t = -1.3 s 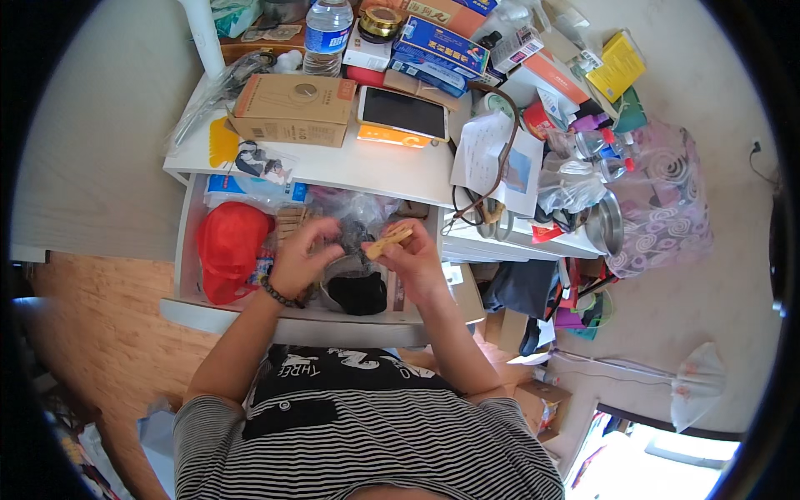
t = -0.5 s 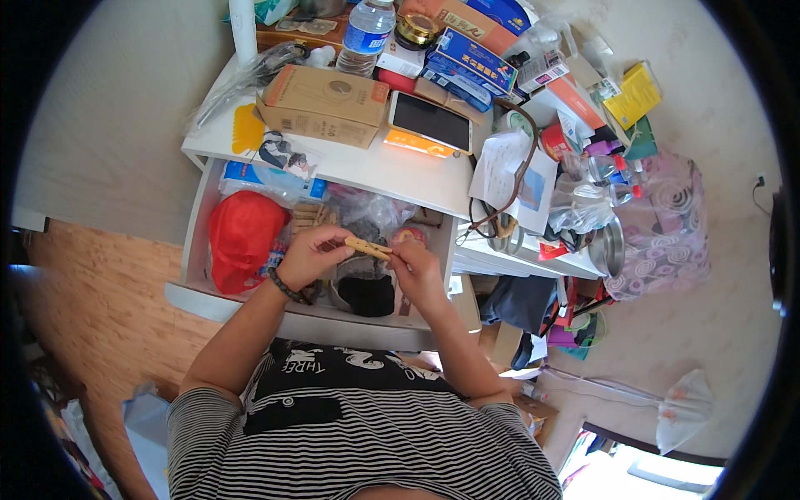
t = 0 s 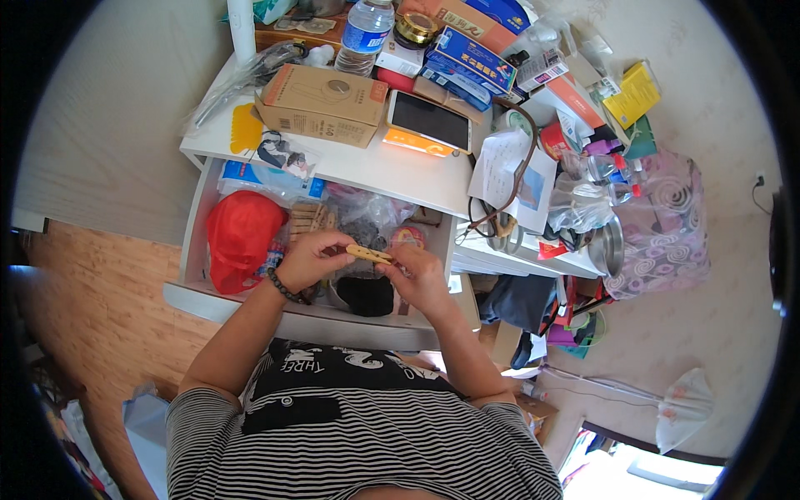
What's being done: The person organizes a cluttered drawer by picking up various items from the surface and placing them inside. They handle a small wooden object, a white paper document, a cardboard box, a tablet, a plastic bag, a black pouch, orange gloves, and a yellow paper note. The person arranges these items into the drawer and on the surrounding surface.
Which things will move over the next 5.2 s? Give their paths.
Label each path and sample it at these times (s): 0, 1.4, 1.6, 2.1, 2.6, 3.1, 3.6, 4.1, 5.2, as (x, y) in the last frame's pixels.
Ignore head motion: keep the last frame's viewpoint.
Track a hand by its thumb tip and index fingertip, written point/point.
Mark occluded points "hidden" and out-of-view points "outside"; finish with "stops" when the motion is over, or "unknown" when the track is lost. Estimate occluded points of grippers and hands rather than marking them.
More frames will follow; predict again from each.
wooden clothespin: (369, 255) (368, 259) (369, 258) (370, 259) (367, 260) (366, 246) (354, 242) (356, 248) (394, 242)
left hand: (350, 261)/(354, 246) (347, 260)/(358, 251) (346, 254)/(357, 249) (346, 255)/(356, 249) (348, 256)/(354, 250) (346, 242)/(359, 229) (349, 246)/(357, 244) (347, 243)/(355, 244) (352, 255)/(359, 237)
right hand: (381, 267)/(388, 258) (379, 267)/(382, 255) (383, 267)/(384, 253) (380, 270)/(385, 248) (374, 271)/(381, 258) (373, 258)/(384, 253) (357, 256)/(371, 262) (353, 257)/(371, 260) (399, 252)/(411, 259)

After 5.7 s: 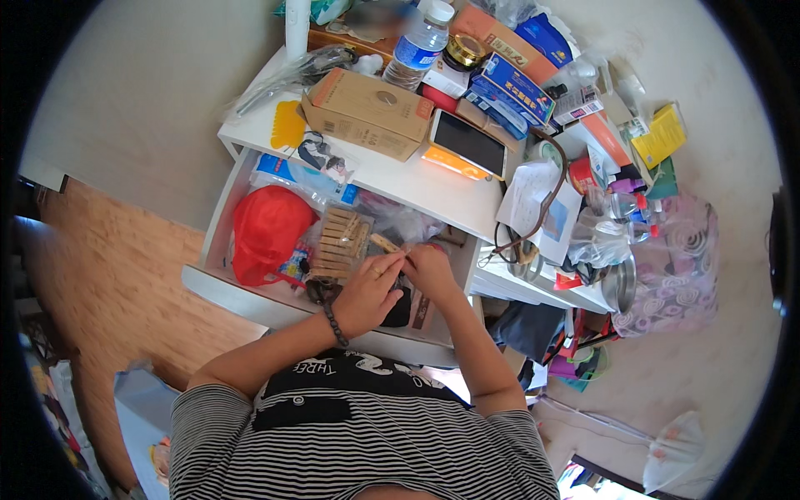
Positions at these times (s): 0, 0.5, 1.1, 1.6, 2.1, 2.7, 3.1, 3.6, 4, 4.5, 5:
pack of wooden clothespins: (339, 244) (339, 244) (358, 265) (370, 287) (381, 290) (384, 294) (413, 266) (440, 239) (452, 239) stops
left hand: (397, 294)/(402, 259) (392, 288)/(400, 255) (346, 300)/(334, 220) (332, 228)/(358, 238) (343, 265)/(343, 227) (344, 316)/(355, 289) (374, 266)/(378, 262) (425, 238)/(428, 232) (440, 242)/(444, 255) (425, 247)/(425, 253) (380, 247)/(383, 247)
right hand: (397, 257)/(406, 259) (373, 262)/(372, 253) (363, 255)/(366, 236) (379, 270)/(379, 248) (384, 269)/(380, 271) (365, 310)/(371, 281) (422, 256)/(421, 248) (435, 263)/(449, 249) (434, 278)/(457, 254) (477, 261)/(486, 248) (531, 208)/(537, 204)

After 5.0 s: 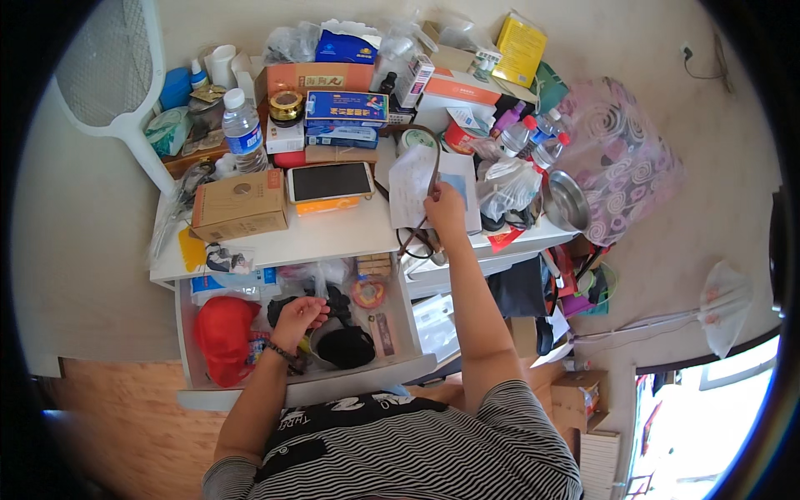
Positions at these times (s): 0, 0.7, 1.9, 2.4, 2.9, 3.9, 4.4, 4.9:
brown leather belt: (434, 179) (469, 155) (280, 339) (297, 343) (288, 296) (260, 311) stops
white printed paper: (425, 187) (425, 187) (425, 187) (425, 187) (436, 192) (438, 204) (354, 261) (336, 280)
left hand: (317, 304)/(323, 302) (324, 302)/(325, 291) (260, 338)/(264, 330) (285, 321)/(288, 294) (302, 327)/(304, 314) (351, 260)/(356, 246) (313, 260)/(341, 251) (312, 281)/(332, 270)
right hand: (429, 196)/(433, 188) (468, 165)/(472, 152) (307, 353)/(308, 336) (319, 336)/(314, 317) (474, 226)/(485, 226) (496, 250)/(501, 249) (406, 303)/(399, 293) (369, 297)/(373, 271)

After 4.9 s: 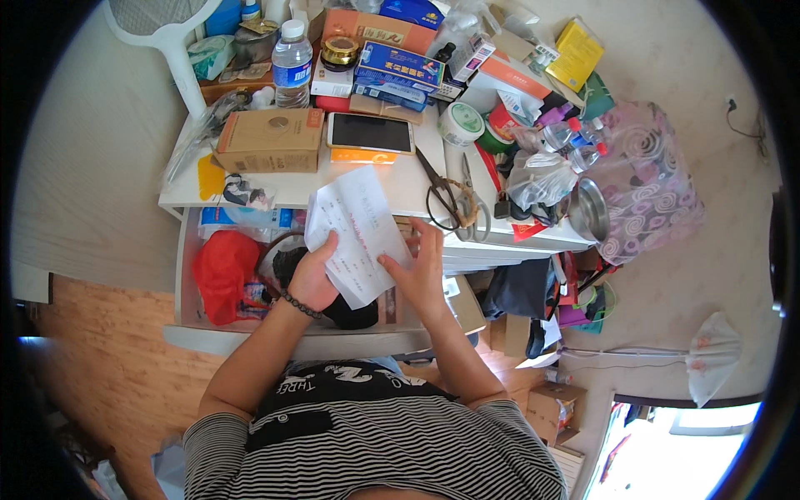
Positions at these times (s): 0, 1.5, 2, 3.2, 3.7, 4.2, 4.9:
white printed paper: (358, 235) (381, 254) (394, 272) (385, 288) stops
two pairs of scissors: (455, 200) (455, 200) (455, 200) (463, 194) (467, 206) (471, 212) (291, 263)
left hand: (334, 230)/(355, 223) (333, 254)/(337, 245) (336, 306)/(351, 292) (358, 305)/(365, 292) (360, 301)/(364, 289) (310, 297)/(313, 284) (270, 305)/(267, 307)
right hand: (388, 258)/(399, 232) (422, 271)/(415, 252) (399, 315)/(388, 295) (451, 208)/(470, 202) (457, 212)/(486, 194) (456, 225)/(480, 202) (290, 297)/(311, 265)

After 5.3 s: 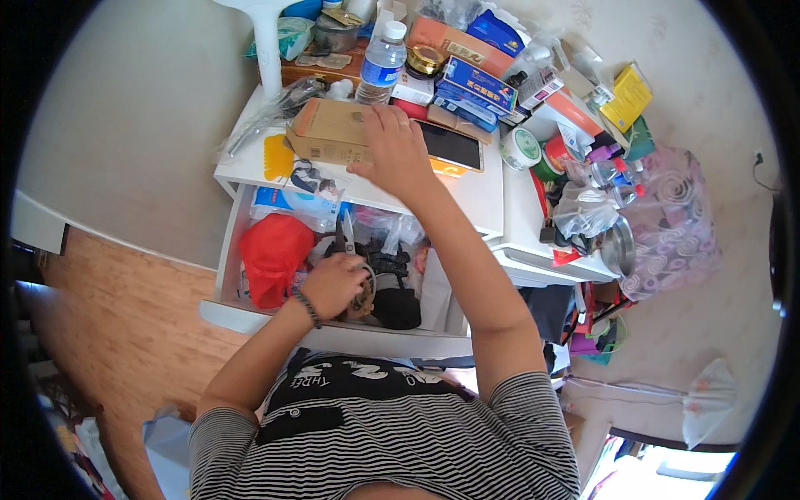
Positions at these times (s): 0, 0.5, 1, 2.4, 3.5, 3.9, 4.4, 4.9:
two pairs of scissors: (351, 265) (333, 274) stops
brown cardboard box: (338, 132) (338, 137) (354, 198) (473, 277) (377, 252) (369, 254) (377, 255) (382, 255)
left hand: (356, 293)/(362, 277) (353, 254)/(357, 241) (383, 190)/(377, 186) (391, 321)/(381, 303) (370, 316)/(370, 293) (368, 321)/(374, 301) (373, 314)/(379, 292) (375, 312)/(387, 295)
right hand: (355, 168)/(367, 120) (357, 169)/(381, 111) (374, 223)/(396, 171) (475, 306)/(511, 275) (389, 283)/(403, 239) (386, 282)/(390, 240) (397, 271)/(396, 236) (472, 157)/(474, 159)

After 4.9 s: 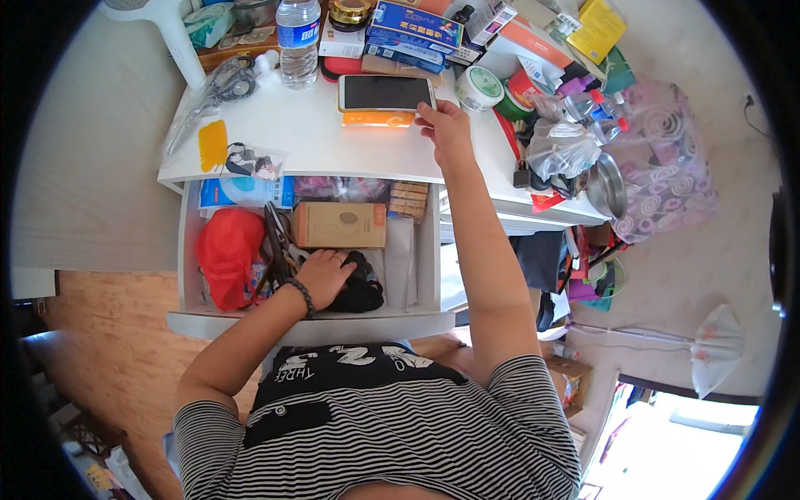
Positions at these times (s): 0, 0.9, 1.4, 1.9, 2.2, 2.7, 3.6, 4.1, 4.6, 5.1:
white smartphone: (388, 94) (409, 268) (400, 270) (400, 270) (400, 270) (400, 270) (400, 270) (400, 270) (400, 270) hidden
orange and white packet: (378, 119) (378, 119) (378, 119) (358, 111) (385, 117) (506, 77) (482, 73) (487, 70) stops
filled translucent plastic bag: (562, 150) (562, 150) (562, 150) (562, 150) (562, 150) (562, 150) (562, 150) (560, 152) (565, 184) (430, 263)
left hand: (344, 286)/(355, 266) (366, 308)/(365, 299) (380, 307)/(385, 291) (378, 285)/(382, 273) (374, 282)/(378, 275) (374, 283)/(378, 277) (362, 279)/(365, 272) (366, 278)/(368, 273) (375, 275)/(382, 267) (398, 235)/(423, 237)
right hand: (421, 103)/(424, 105) (424, 243)/(420, 234) (406, 187)/(404, 157) (374, 146)/(372, 124) (402, 149)/(403, 130) (481, 98)/(495, 87) (496, 98)/(496, 90) (547, 146)/(575, 136) (592, 185)/(601, 184) (454, 254)/(455, 223)

